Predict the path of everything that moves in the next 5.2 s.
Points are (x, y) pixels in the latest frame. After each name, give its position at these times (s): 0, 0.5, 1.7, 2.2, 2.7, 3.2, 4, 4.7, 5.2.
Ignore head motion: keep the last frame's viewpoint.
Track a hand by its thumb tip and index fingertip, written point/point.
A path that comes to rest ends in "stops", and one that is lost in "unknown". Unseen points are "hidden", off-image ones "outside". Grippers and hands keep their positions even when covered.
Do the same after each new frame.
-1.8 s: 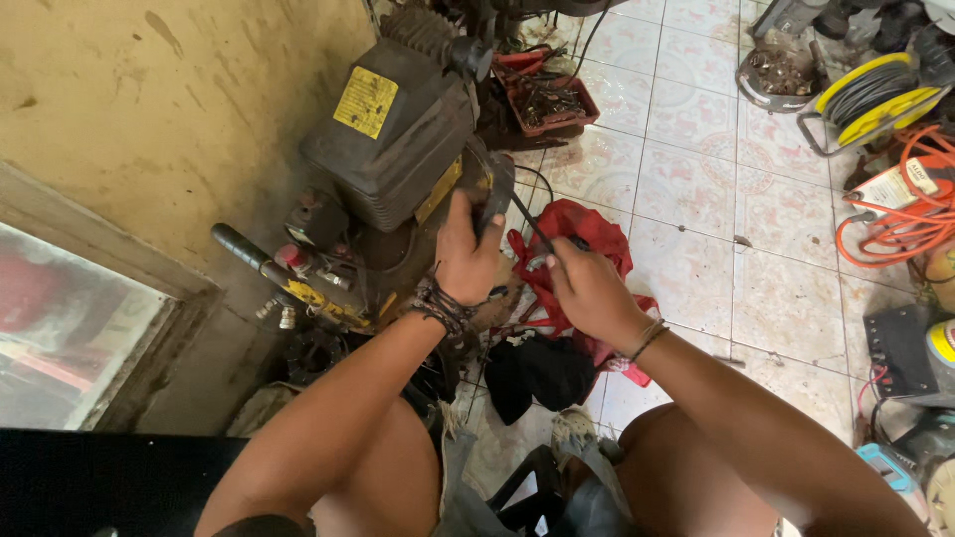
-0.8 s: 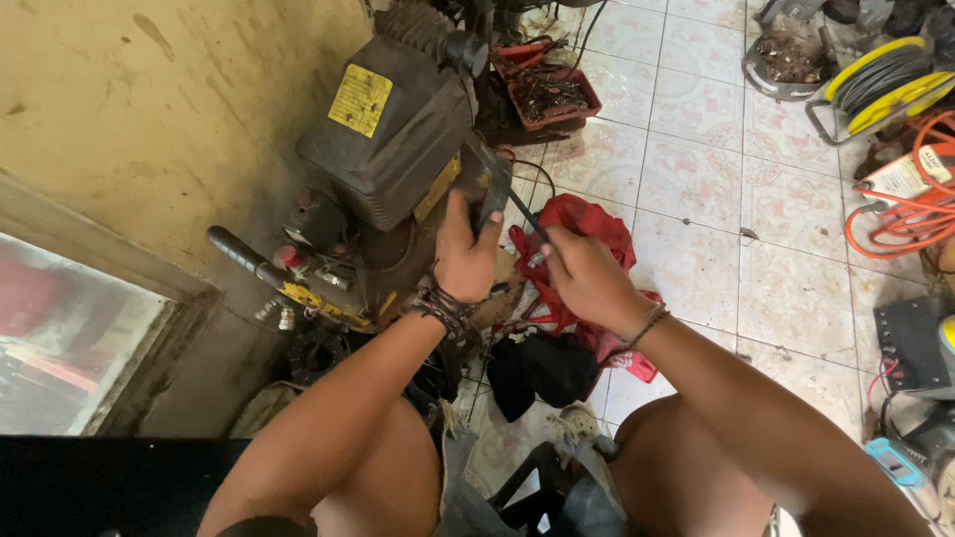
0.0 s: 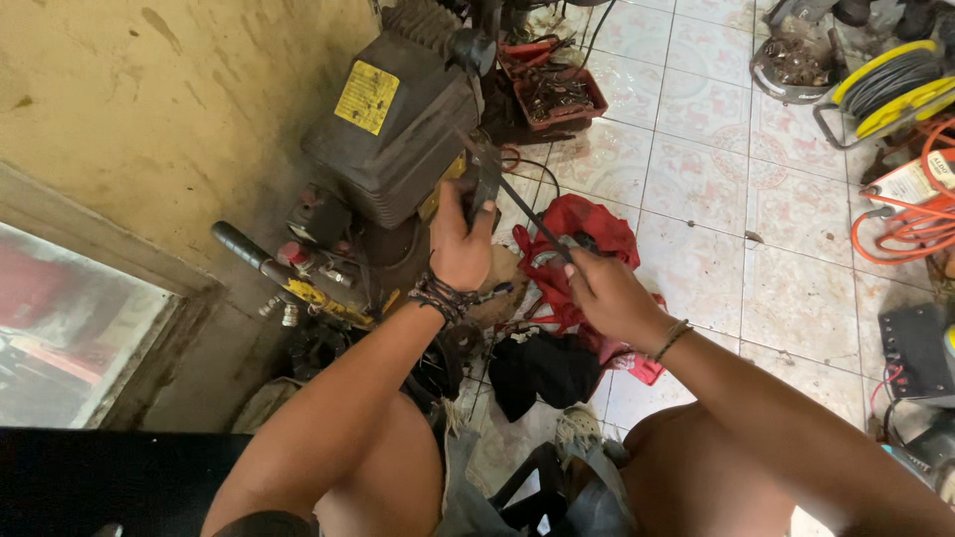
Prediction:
long metal file with red handle: (519, 203) (512, 160) (520, 207) (511, 168) (510, 199) (505, 182) (509, 153) (508, 166) (503, 191)
flat dark metal piece: (485, 182) (529, 204) (488, 180) (520, 203) (485, 181) (504, 199) (532, 215) (525, 208) (490, 189)
left hand: (483, 200)/(480, 191) (525, 222)/(522, 213) (486, 199)/(459, 179) (518, 226)/(510, 213) (480, 199)/(475, 192) (503, 214)/(493, 205) (527, 241)/(521, 229) (519, 232)/(517, 222) (490, 208)/(480, 200)
right hand: (569, 272)/(571, 284) (553, 237)/(553, 250) (564, 277)/(570, 292) (545, 238)/(550, 252) (544, 266)/(551, 276) (539, 255)/(544, 267) (548, 243)/(549, 261) (544, 242)/(548, 254) (545, 266)/(551, 276)

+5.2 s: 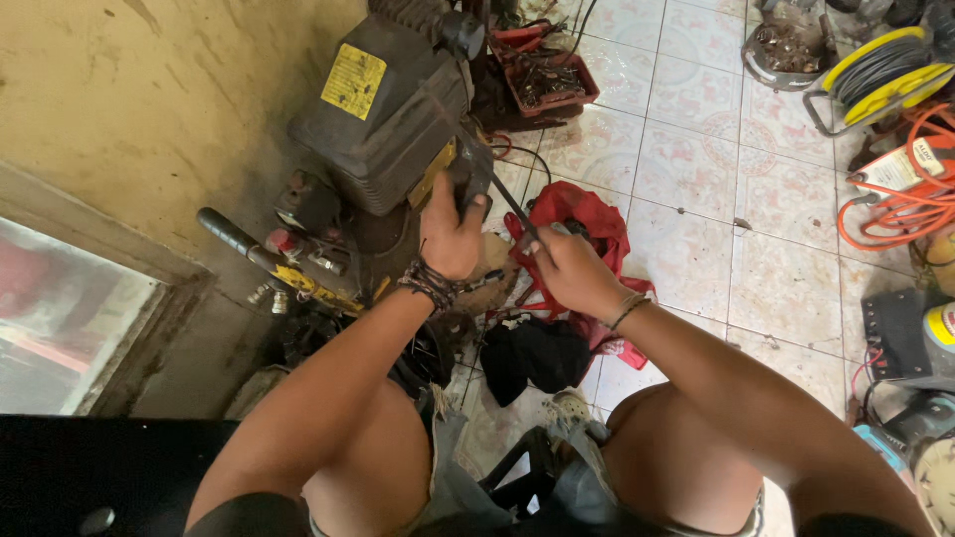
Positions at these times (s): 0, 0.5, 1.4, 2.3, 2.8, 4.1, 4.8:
long metal file with red handle: (491, 176) (497, 173) (494, 182) (498, 188) (501, 153) (485, 182) (489, 190)
flat dark metal piece: (477, 173) (494, 185) (477, 176) (477, 175) (520, 206) (474, 180) (465, 174)
left hand: (477, 193)/(467, 185) (490, 206)/(483, 194) (474, 197)/(466, 184) (481, 190)/(445, 170) (517, 226)/(506, 211) (472, 200)/(465, 191) (460, 192)/(457, 184)

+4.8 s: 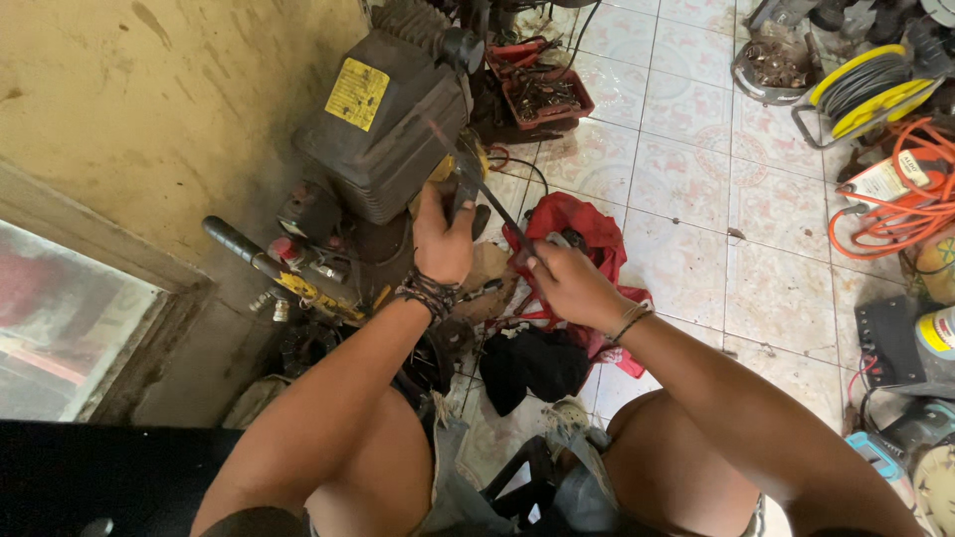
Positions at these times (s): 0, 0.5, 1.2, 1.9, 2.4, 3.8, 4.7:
long metal file with red handle: (491, 198) (498, 174) (498, 158) (496, 157) (490, 194) (497, 173) (505, 199)
flat dark metal piece: (467, 183) (511, 211) (520, 215) (519, 211) (473, 186) (511, 209) (490, 195)
left hand: (462, 201)/(459, 193) (509, 230)/(498, 218) (515, 237)/(507, 232) (514, 233)/(507, 227) (469, 207)/(465, 204) (507, 229)/(499, 221) (487, 214)/(479, 204)
right hand: (527, 262)/(538, 278) (534, 246)/(537, 263) (535, 236)/(536, 255) (529, 236)/(535, 254) (527, 262)/(535, 273) (533, 241)/(537, 260) (536, 255)/(543, 272)

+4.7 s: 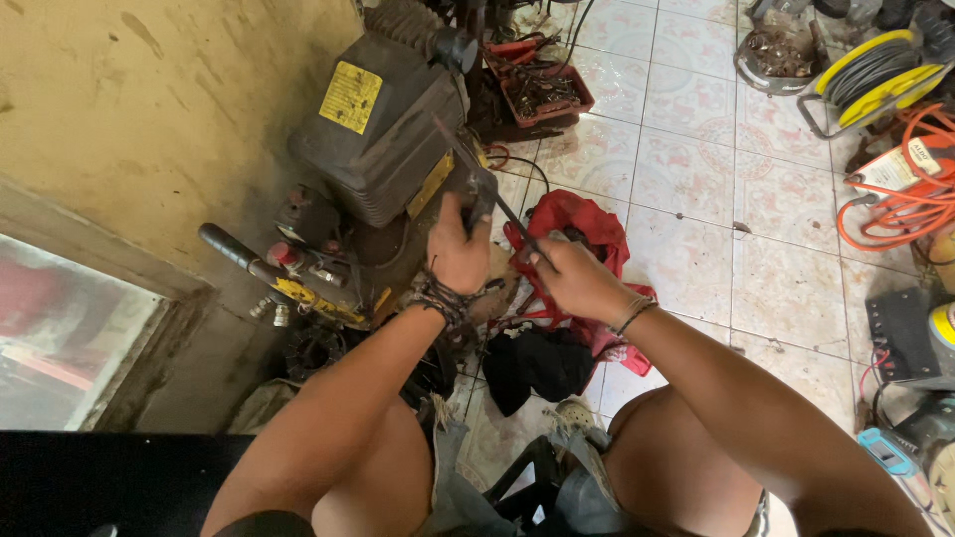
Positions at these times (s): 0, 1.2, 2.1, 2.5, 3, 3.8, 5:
long metal file with red handle: (498, 200) (485, 178) (493, 167) (484, 202) (491, 182) (490, 173) (483, 204)
flat dark metal piece: (483, 197) (495, 208) (512, 222) (465, 191) (494, 206) (505, 219) (463, 190)
left hand: (481, 216)/(473, 206) (492, 226)/(486, 220) (512, 243)/(503, 233) (462, 212)/(455, 206) (496, 222)/(467, 205) (501, 235)/(495, 227) (461, 211)/(448, 198)

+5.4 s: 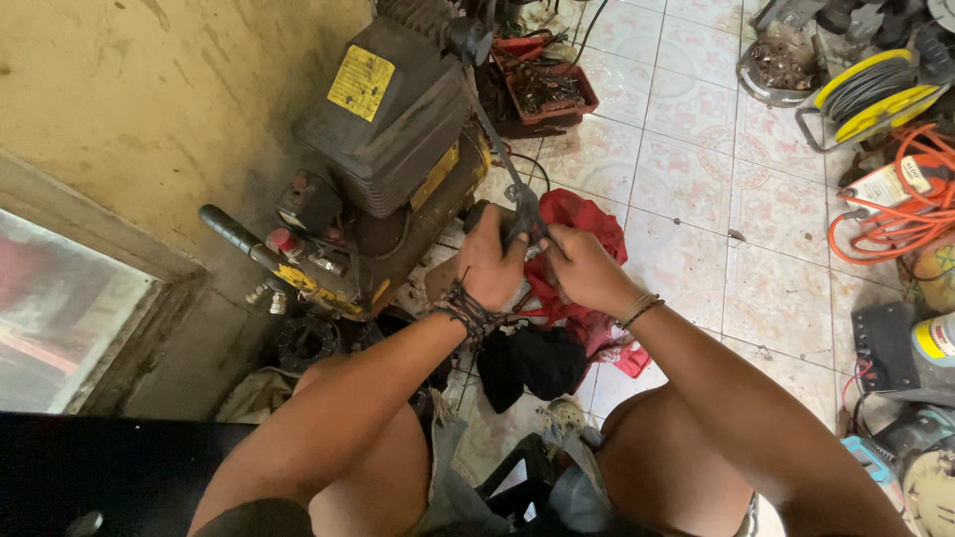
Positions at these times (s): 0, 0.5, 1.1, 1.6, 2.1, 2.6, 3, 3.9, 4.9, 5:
long metal file with red handle: (507, 164) (488, 182) (495, 195) (501, 167) (490, 187) (498, 194) (505, 156) (524, 137) (506, 177) (508, 180)
flat dark metal piece: (524, 213) (481, 185) (473, 180) (519, 220) (487, 193) (479, 180) (526, 212) (442, 173) (493, 180) (494, 179)
left hand: (521, 234)/(514, 226) (483, 205)/(472, 195) (472, 198)/(462, 190) (519, 233)/(510, 224) (487, 210)/(477, 205) (476, 201)/(470, 192) (521, 230)/(513, 224) (435, 189)/(432, 187) (476, 203)/(473, 198) (480, 205)/(479, 200)
right hand: (545, 243)/(543, 262) (528, 245)/(536, 267) (536, 254)/(537, 270) (539, 242)/(535, 257) (529, 253)/(534, 269) (539, 253)/(544, 271) (538, 233)/(540, 252) (562, 229)/(558, 250) (547, 245)/(553, 259) (541, 244)/(546, 255)

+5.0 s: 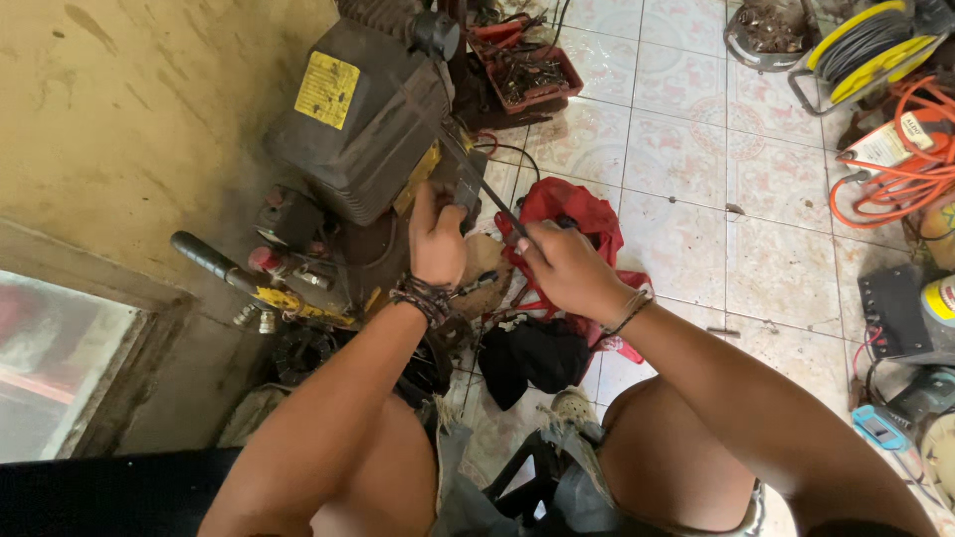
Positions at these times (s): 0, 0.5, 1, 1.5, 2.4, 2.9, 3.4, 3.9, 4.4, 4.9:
flat dark metal piece: (469, 182) (503, 194) (452, 173) (474, 187) (463, 185) (490, 195) (505, 205) (481, 194) (460, 179) (476, 187)
left hand: (457, 210)/(455, 204) (489, 219)/(481, 199) (447, 204)/(443, 197) (468, 205)/(439, 190) (455, 208)/(450, 201) (483, 215)/(477, 204) (493, 227)/(490, 220) (480, 200)/(448, 180) (452, 206)/(443, 189) (467, 207)/(467, 205)

